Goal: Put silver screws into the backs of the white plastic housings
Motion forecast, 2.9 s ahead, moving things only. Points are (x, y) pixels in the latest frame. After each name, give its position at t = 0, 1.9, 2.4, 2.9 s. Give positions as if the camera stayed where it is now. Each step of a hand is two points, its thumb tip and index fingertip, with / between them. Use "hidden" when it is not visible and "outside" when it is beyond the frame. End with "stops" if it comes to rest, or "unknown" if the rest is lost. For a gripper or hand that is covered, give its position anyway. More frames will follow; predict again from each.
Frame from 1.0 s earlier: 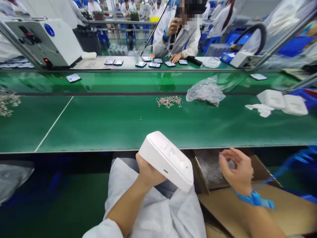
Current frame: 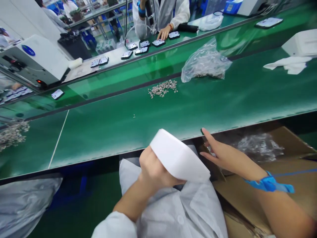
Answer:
white plastic housing: (178, 157) hidden hidden (146, 119)
right hand: (202, 150)/(202, 129) (197, 132)/(193, 132) (159, 97)/(159, 98) (161, 95)/(161, 93)

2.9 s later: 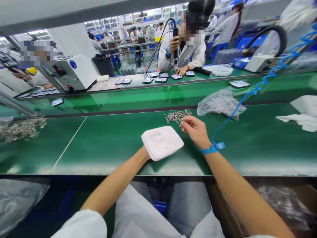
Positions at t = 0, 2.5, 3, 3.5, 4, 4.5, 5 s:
white plastic housing: (162, 143) (172, 144) (172, 148) (172, 146) (172, 147) stops
small silver screw: (180, 124) (168, 137) (170, 140) stops
left hand: (159, 129)/(165, 132) (177, 141)/(181, 140) (176, 146)/(182, 143) (175, 141)/(183, 141) (178, 145)/(185, 139) (177, 149)/(179, 147) (176, 147)/(184, 146)
right hand: (181, 123)/(181, 122) (173, 135)/(169, 139) (175, 139)/(170, 131) (173, 139)/(169, 139) (174, 144)/(168, 143) (173, 140)/(171, 136) (171, 140)/(169, 134)

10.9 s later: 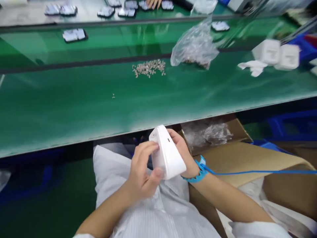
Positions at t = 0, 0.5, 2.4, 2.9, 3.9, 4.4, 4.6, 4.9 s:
white plastic housing: (166, 153) (166, 160) (165, 178) (162, 177) (156, 163) (154, 156) (154, 158) (156, 150)
left hand: (157, 171)/(160, 148) (147, 148)/(156, 151) (163, 212)/(155, 194) (152, 210)/(151, 189) (151, 200)/(152, 177) (149, 186)/(150, 172) (150, 188)/(150, 171) (143, 177)/(146, 167)

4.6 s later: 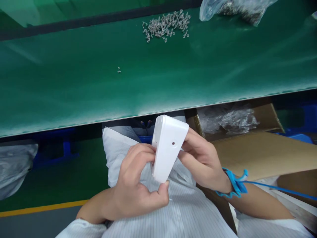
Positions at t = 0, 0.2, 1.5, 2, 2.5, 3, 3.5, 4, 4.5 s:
white plastic housing: (168, 147) (169, 137) (161, 152) (127, 96) (137, 90) (132, 87) (131, 94) (131, 96) (135, 92)
small silver screw: hidden hidden hidden hidden hidden (126, 79) (127, 88) stops
left hand: (161, 177)/(163, 162) (153, 164)/(157, 155) (132, 145)/(140, 144) (113, 113)/(124, 105) (155, 112)/(146, 101) (133, 100)/(135, 101) (129, 103)/(134, 104) (117, 92)/(120, 90) (122, 91)/(123, 90)
right hand: (177, 152)/(164, 139) (164, 157)/(160, 147) unknown

